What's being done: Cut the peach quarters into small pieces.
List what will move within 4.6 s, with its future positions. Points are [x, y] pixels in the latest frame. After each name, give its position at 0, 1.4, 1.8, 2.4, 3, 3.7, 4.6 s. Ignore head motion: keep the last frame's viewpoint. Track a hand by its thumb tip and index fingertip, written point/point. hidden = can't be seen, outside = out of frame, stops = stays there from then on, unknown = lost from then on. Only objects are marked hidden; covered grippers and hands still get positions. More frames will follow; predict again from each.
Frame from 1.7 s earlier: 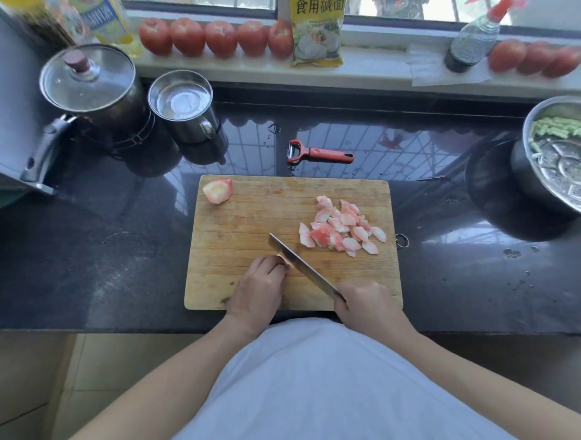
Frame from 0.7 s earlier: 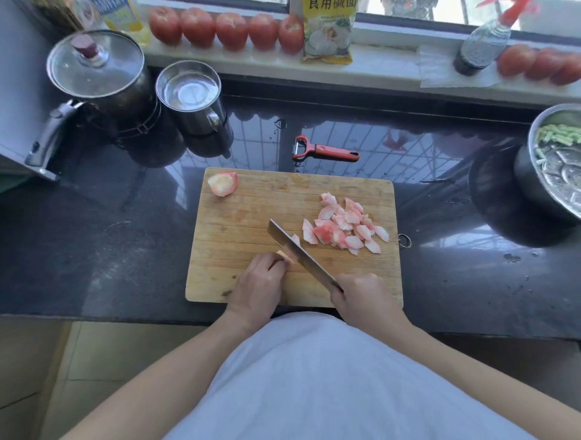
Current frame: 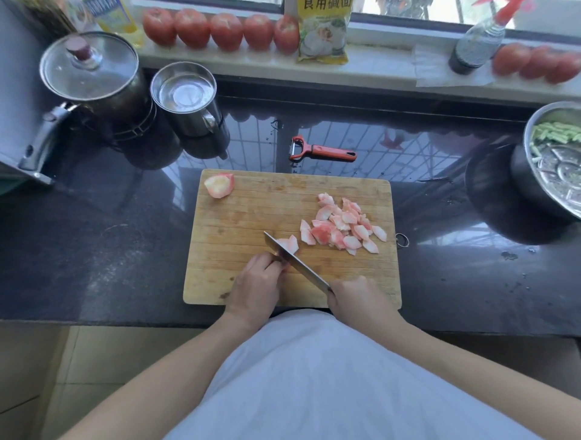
steel cleaver with wooden handle: [301, 267] [316, 231] [317, 233] [306, 265] [309, 267] [304, 267] [282, 249]
left hand: [281, 267]/[282, 266] [274, 270]/[276, 262] [284, 269]/[286, 268] [285, 259]/[277, 270] [284, 257]/[281, 267] [282, 259]/[278, 264] [290, 259]/[291, 253]
right hand: [335, 288]/[337, 298] [335, 258]/[333, 268] [335, 258]/[333, 267] [340, 295]/[349, 304] [338, 288]/[348, 301] [336, 299]/[347, 306] [311, 266]/[316, 275]

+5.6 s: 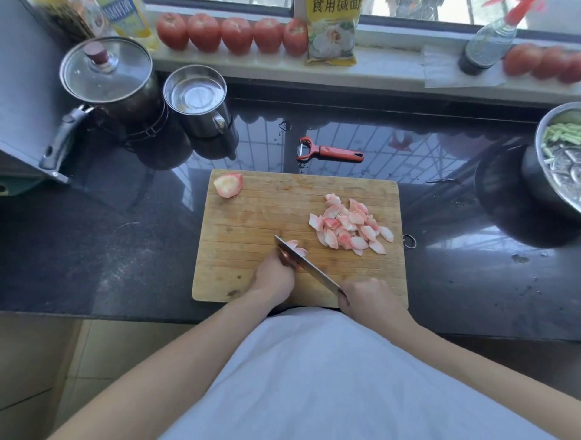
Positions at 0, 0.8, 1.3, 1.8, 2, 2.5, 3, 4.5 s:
steel cleaver with wooden handle: [313, 269] [313, 265] [321, 275] [290, 253] [311, 257] [311, 266] [319, 272] [287, 253]
left hand: [296, 255]/[305, 250] [290, 257]/[286, 265] [289, 260]/[289, 263] [293, 264]/[299, 260] [285, 262]/[285, 268] [291, 261]/[285, 266] [289, 258]/[285, 264] [289, 266]/[283, 257]
right hand: [342, 288]/[348, 300] [338, 284]/[347, 298] [350, 295]/[359, 308] [321, 277]/[327, 288] [336, 281]/[345, 296] [339, 290]/[346, 303] [345, 293]/[351, 305] [322, 274]/[324, 283]

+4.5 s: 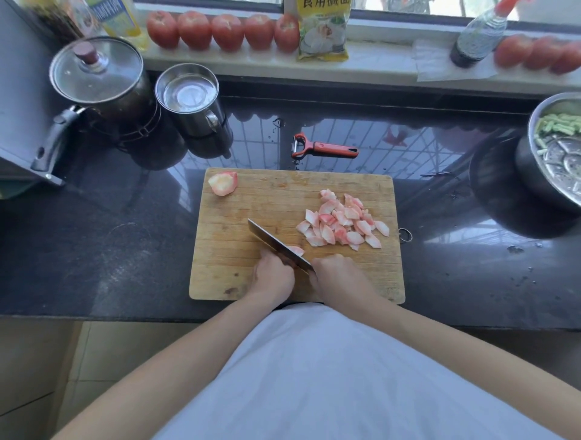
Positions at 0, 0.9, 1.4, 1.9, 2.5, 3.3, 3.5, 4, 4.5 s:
steel cleaver with wooden handle: [283, 249] [307, 263] [317, 272] [284, 250] [303, 267] [320, 265] [317, 266] [324, 262] [327, 262]
peach quarter: [285, 259] [286, 261] [286, 259] [286, 263] [287, 264] [292, 264] [292, 266] [297, 270] [302, 277]
left hand: [285, 263]/[279, 254] [286, 251]/[279, 265] [283, 258]/[289, 264] [284, 260]/[290, 259] [287, 263]/[288, 265] [292, 256]/[287, 265] [291, 258]/[289, 268] [289, 262]/[292, 277] [306, 271]/[294, 279]
right hand: [318, 269]/[320, 278] [333, 282]/[339, 294] [346, 292]/[353, 302] [320, 278]/[321, 285] [335, 288]/[346, 302] [343, 290]/[352, 304] [341, 290]/[351, 306] [348, 289]/[357, 304] [351, 285]/[358, 301]

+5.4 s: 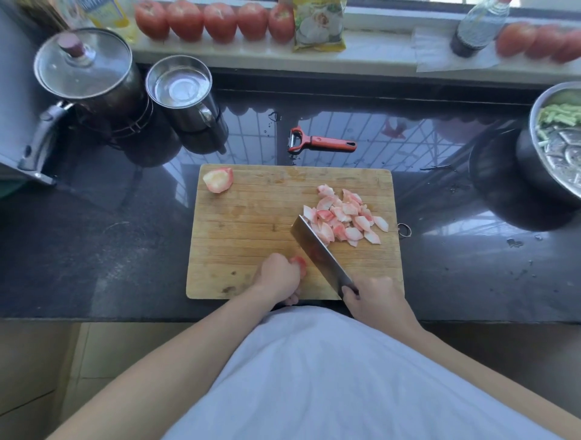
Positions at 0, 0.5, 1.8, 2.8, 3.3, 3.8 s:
steel cleaver with wooden handle: [324, 259] [328, 268] [322, 263] [324, 265] [332, 279] [299, 249]
peach quarter: [298, 265] [307, 261] [308, 264] stops
left hand: [297, 259]/[299, 279] [306, 259]/[312, 278] [304, 261]/[314, 278] [301, 262]/[311, 277] [303, 261]/[315, 279] [301, 261]/[306, 274]
right hand: [347, 284]/[357, 298] [354, 292]/[361, 302] [349, 288]/[358, 299] [350, 289]/[358, 300] [358, 304]/[361, 305] [327, 277]/[331, 285]

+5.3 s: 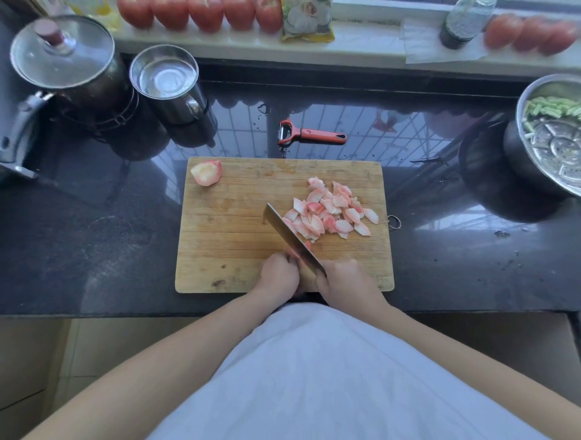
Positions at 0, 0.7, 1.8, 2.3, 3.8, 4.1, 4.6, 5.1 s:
steel cleaver with wooden handle: [297, 244] [320, 271] [293, 233] [295, 260] [367, 241] [371, 247] [340, 263] [310, 245]
left hand: [289, 254]/[298, 269] [296, 255]/[303, 271] [289, 256]/[296, 266] [236, 249]/[244, 250] [332, 221]/[351, 221] [334, 228]/[357, 232] [253, 201]/[264, 197] [214, 171]/[205, 155]
right hand: [319, 270]/[329, 283] [349, 296]/[355, 304] [316, 257]/[323, 269] [326, 279]/[336, 290] [400, 259]/[382, 253] [399, 272]/[383, 260] [376, 292]/[369, 279] [335, 271]/[338, 279]

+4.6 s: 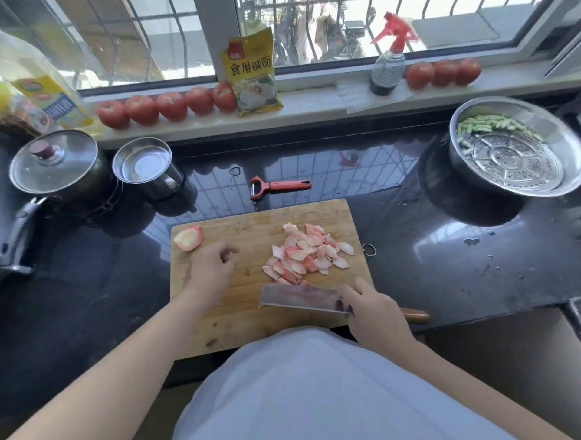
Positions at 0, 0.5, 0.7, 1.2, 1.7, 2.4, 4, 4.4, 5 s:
steel cleaver with wooden handle: [322, 299] [291, 288] [303, 279] [285, 281] [261, 298] [262, 289] [263, 301] [248, 293] [267, 302]
peach quarter with pale cut face: [188, 238] [192, 236] [195, 241] [246, 302] stops
left hand: [232, 257]/[241, 252] [194, 236]/[185, 222] [202, 236]/[197, 233] [247, 296]/[244, 292] [260, 290]/[244, 293] [251, 288]/[238, 293] [252, 296]/[249, 296] [257, 295]/[246, 289] [256, 294]/[247, 296]
right hand: [362, 322]/[351, 310] [318, 309]/[323, 317] [329, 298]/[331, 306] [314, 305]/[321, 313] [308, 325]/[303, 320] [296, 309]/[295, 315] [316, 333]/[310, 326] [287, 308]/[285, 306] [318, 332]/[313, 328]

